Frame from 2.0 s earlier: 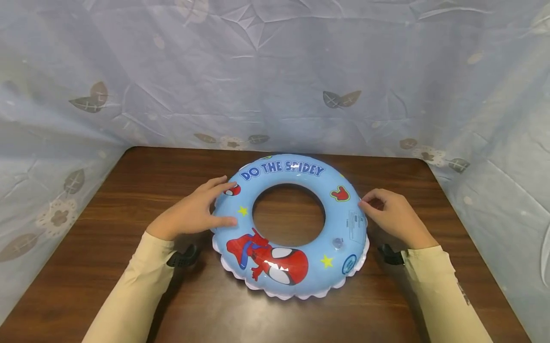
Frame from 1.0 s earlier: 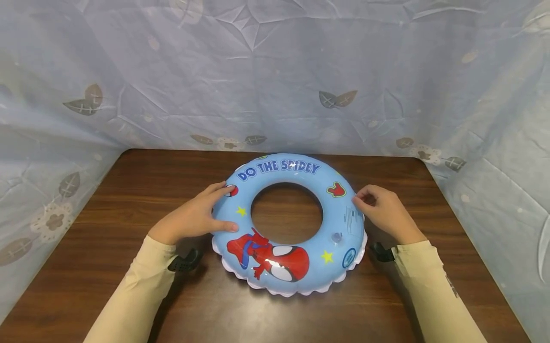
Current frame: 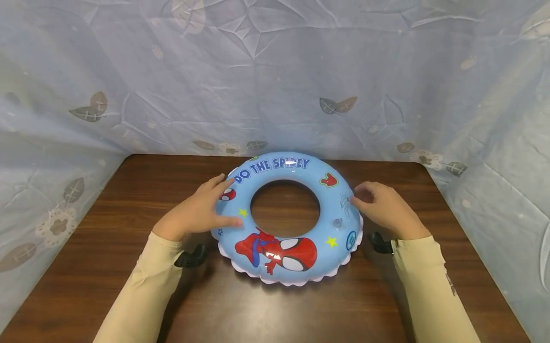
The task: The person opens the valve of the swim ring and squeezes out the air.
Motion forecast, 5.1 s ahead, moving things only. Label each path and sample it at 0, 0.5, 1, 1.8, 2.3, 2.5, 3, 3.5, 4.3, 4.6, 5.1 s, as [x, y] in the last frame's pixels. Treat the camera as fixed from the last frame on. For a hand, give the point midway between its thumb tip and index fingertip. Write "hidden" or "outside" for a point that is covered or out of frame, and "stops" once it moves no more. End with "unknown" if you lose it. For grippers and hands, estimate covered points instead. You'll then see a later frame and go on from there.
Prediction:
left hand: [238, 201] [242, 208] [242, 209] [245, 216] [251, 213] [253, 220] [254, 229] [251, 220] stops
right hand: [351, 195] [345, 205] [342, 197] [340, 189] [343, 197] [338, 203] [334, 205] [336, 203] [341, 201] [345, 195] [348, 192]

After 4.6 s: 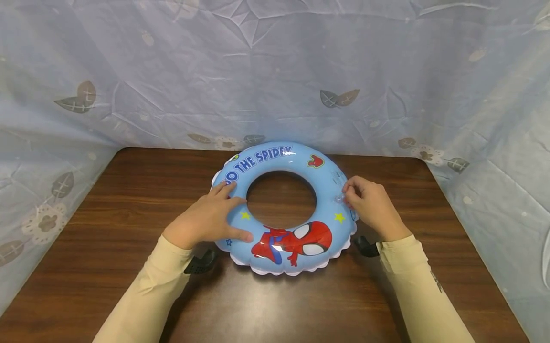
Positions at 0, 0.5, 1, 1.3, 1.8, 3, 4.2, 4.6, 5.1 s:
blue Spider-Man swim ring: [284, 207] [284, 208] [284, 208] [283, 208] [283, 207] [283, 206] [284, 197] stops
left hand: [248, 219] [248, 219] [253, 222] [268, 232] [281, 247] [282, 250] [258, 201] unknown
right hand: [345, 192] [348, 189] [338, 192] [316, 215] [299, 242] [295, 243] [302, 220] stops

